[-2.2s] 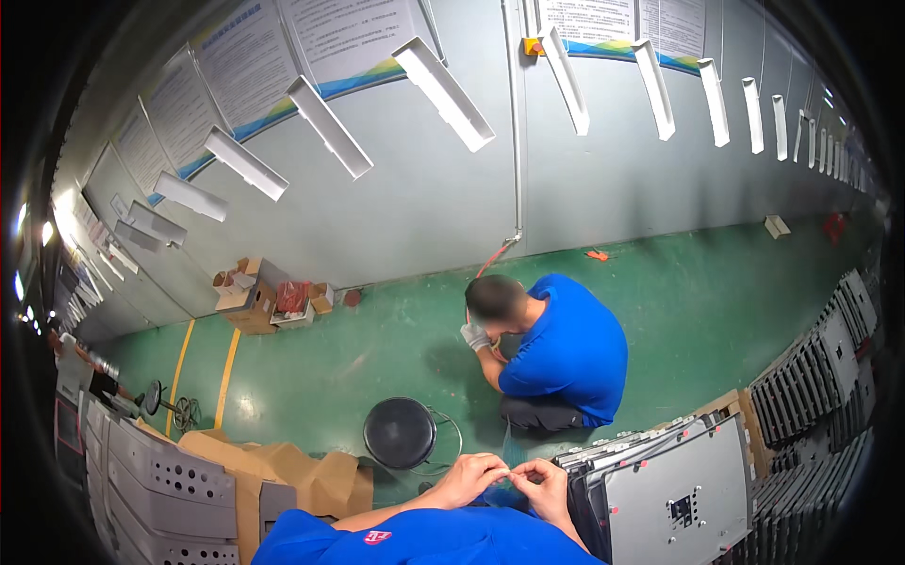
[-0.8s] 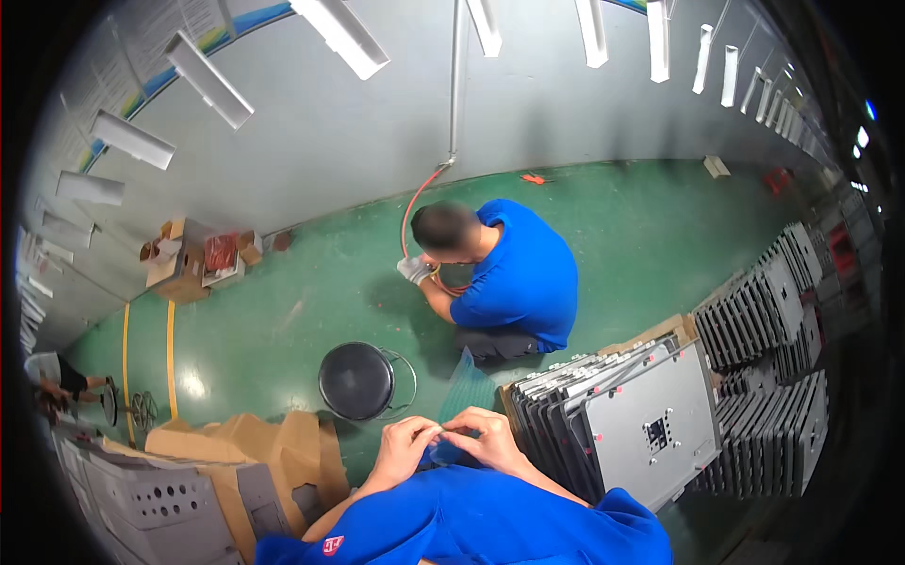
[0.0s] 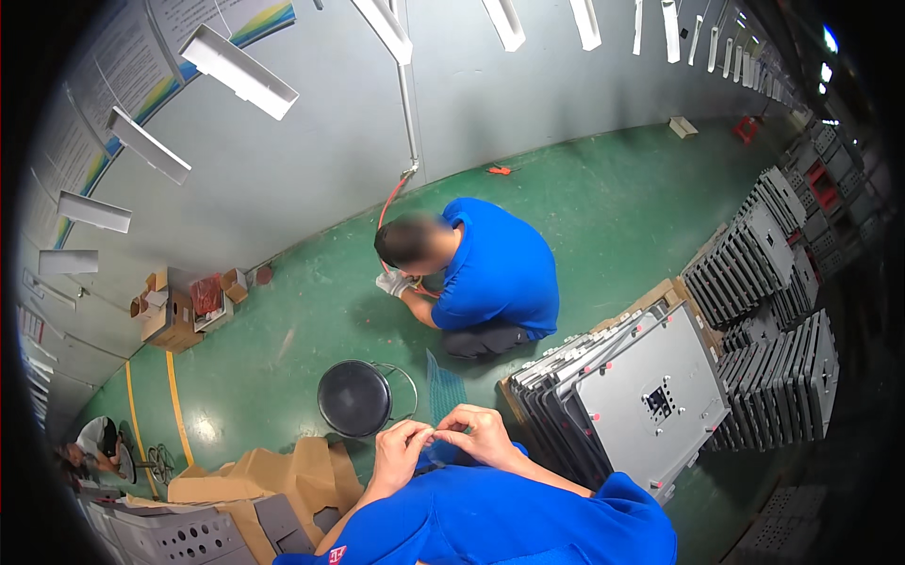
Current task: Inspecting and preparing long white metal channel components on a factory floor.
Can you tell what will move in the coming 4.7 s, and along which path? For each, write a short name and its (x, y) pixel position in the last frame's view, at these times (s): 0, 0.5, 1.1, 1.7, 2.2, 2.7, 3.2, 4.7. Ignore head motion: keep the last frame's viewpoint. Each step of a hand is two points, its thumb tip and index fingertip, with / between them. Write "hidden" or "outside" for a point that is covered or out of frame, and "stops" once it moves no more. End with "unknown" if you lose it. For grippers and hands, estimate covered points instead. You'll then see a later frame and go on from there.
translucent blue-green plastic film: (445, 390) (440, 391) (392, 398) (307, 410) (298, 421) (349, 417) (364, 443) (360, 480)
left hand: (427, 431)/(429, 430) (427, 433)/(428, 431) (374, 427)/(378, 427) (287, 432)/(278, 438) (290, 399)/(288, 405) (364, 366)/(361, 391) (368, 419)/(366, 434) (359, 446)/(358, 463)
right hand: (441, 433)/(443, 426) (440, 435)/(444, 430) (396, 442)/(402, 437) (357, 445)/(364, 441) (363, 434)/(367, 434) (396, 374)/(400, 378) (418, 357)/(419, 360) (404, 388)/(408, 391)

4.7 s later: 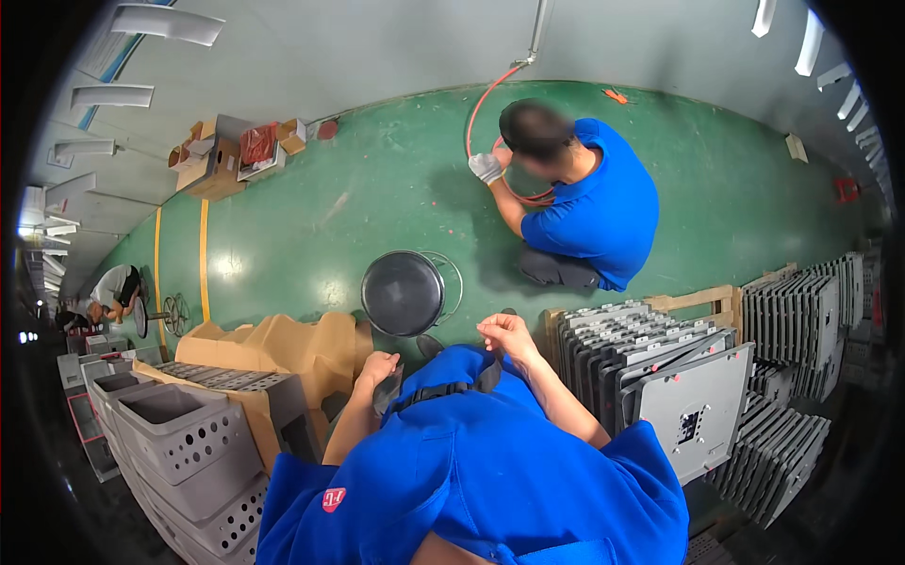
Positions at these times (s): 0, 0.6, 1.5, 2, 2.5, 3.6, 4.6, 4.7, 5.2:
translucent blue-green plastic film: (387, 391) (383, 397) (377, 398) (365, 398) (357, 374) (405, 308) hidden hidden (484, 301)
left hand: (396, 356)/(390, 372) (392, 367)/(387, 384) (379, 376)/(378, 387) (365, 379)/(364, 387) (361, 334)/(360, 349) (364, 256)/(380, 269) (378, 343)/(378, 344) (382, 330)/(383, 331) (370, 343)/(372, 343)
right hand: (479, 327)/(481, 330) (466, 330)/(470, 333) (421, 340)/(425, 343) (411, 349)/(412, 349) (394, 322)/(395, 312) (383, 239)/(380, 232) (514, 311)/(529, 306) (509, 309)/(525, 304) (487, 299)/(502, 291)

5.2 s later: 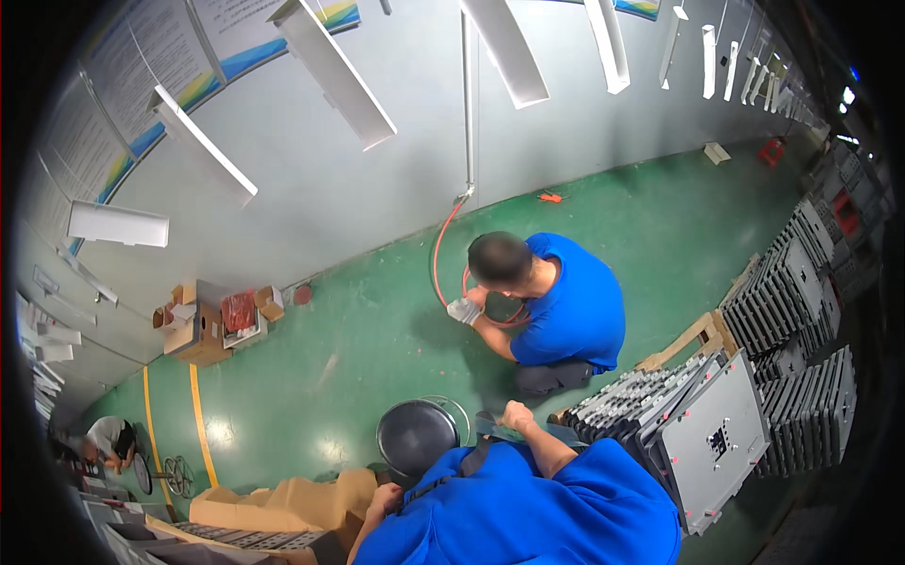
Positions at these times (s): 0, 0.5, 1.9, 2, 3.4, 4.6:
translucent blue-green plastic film: (495, 427) hidden (516, 450) (520, 452) (524, 434) (541, 440)
left hand: (401, 490)/(402, 490) (409, 499)/(410, 498) (407, 498)/(410, 498) (405, 497)/(408, 498) (423, 483)/(423, 483) (410, 456)/(410, 457)
right hand: (497, 424)/(508, 413) (515, 440)/(525, 429) (515, 440)/(526, 430) (515, 442)/(526, 431) (526, 426)/(537, 413) (530, 429)/(543, 421)

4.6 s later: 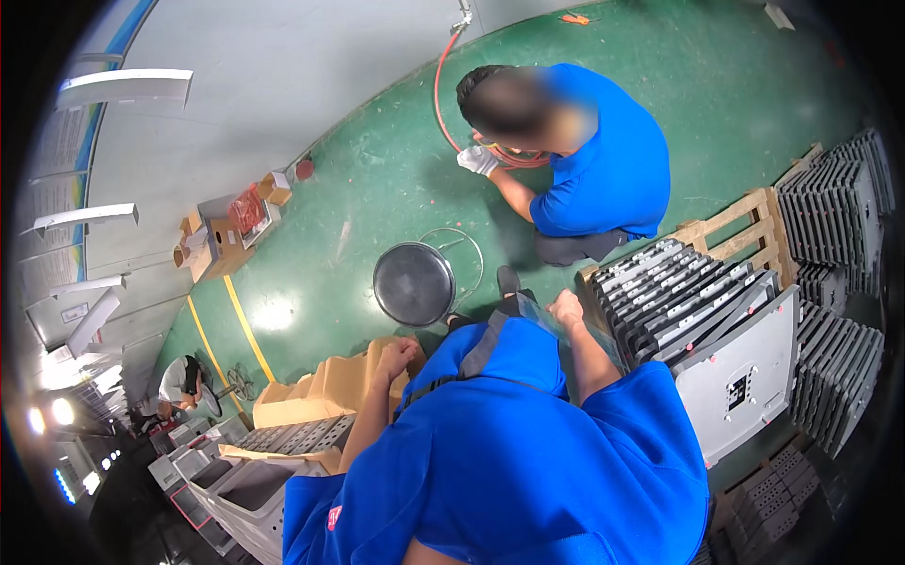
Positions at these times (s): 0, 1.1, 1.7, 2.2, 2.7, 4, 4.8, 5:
translucent blue-green plastic film: (557, 322) (626, 341) (638, 371) (631, 390) (606, 322) (479, 330) (375, 472) (490, 445)
long white channel component: hidden (463, 187) (463, 187) (575, 229) (483, 268) (486, 504) outside outside
left hand: (413, 347)/(414, 346) (389, 261)/(385, 259) (475, 231)/(548, 230) (474, 260)/(536, 216) (356, 345)/(400, 328) outside/(447, 552) outside outside
right hand: (545, 308)/(562, 298) (568, 345)/(579, 343) (579, 378)/(588, 379) (575, 391)/(582, 397) (549, 355)/(561, 348) (434, 496)/(411, 489) outside outside

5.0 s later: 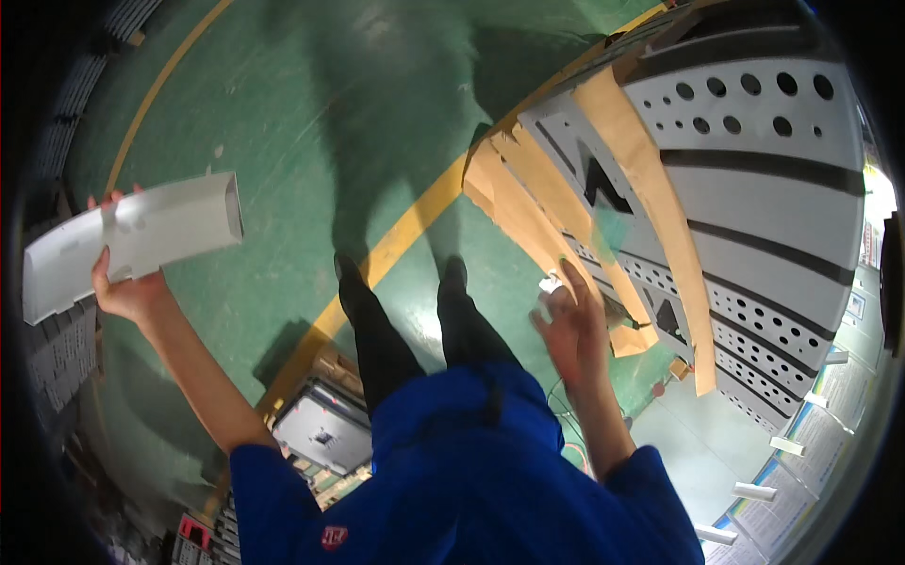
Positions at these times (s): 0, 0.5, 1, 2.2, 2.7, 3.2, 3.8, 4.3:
long white channel component: (134, 237) (221, 208) (327, 239) (140, 92) hidden hidden hidden hidden
left hand: (111, 243)/(108, 191) (223, 191)/(213, 175) (311, 227)/(299, 220) unknown
right hand: (577, 318)/(551, 272) (456, 313)/(449, 258) (510, 272)/(537, 254) (469, 177)/(484, 144) unknown

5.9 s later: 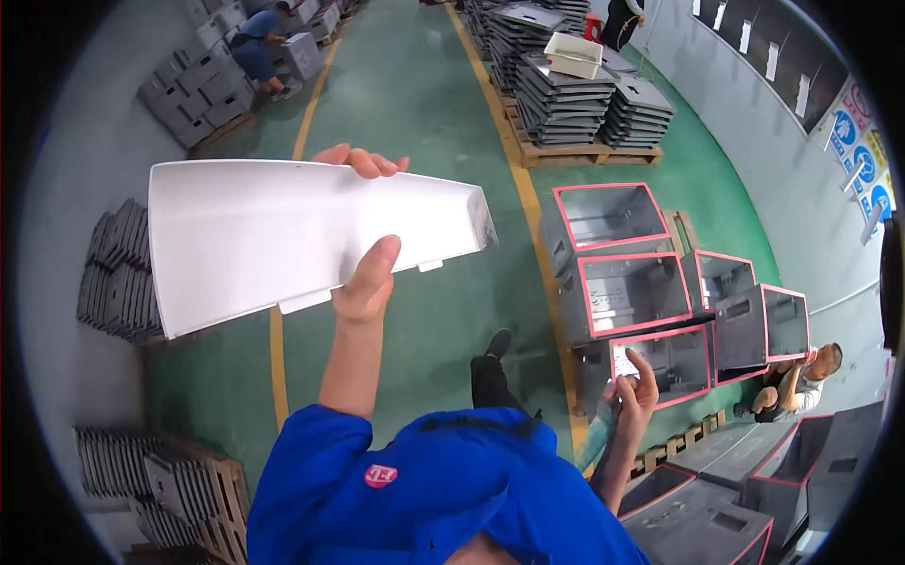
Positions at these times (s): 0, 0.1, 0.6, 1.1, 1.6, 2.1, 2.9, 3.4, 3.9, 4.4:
translucent blue-green plastic film: (600, 428) (606, 343) (590, 139) (645, 141) (699, 103) (741, 127) (728, 90) (715, 66) (711, 57) (704, 51)
long white channel component: (325, 233) (392, 121) (426, 44) (601, 3) (648, 3) (678, 16) (676, 20) (668, 16) (658, 20) (643, 44)
left hand: (389, 250)/(344, 145) (434, 125)/(398, 76) (424, 28)/(409, 27) (612, 6)/outside (658, 5)/outside (686, 17)/(675, 11) (683, 21)/(673, 17) (674, 15)/(663, 13) (659, 15)/(652, 16) (637, 38)/(635, 42)
right hand: (615, 375)/(627, 348) (623, 287)/(630, 267) (595, 115)/(600, 110) (660, 135)/(664, 137) (708, 100)/(709, 101) (745, 123)/(745, 125) (729, 86)/(729, 87) (711, 61)/(711, 61) (704, 51)/(704, 52) (697, 46)/(698, 47)

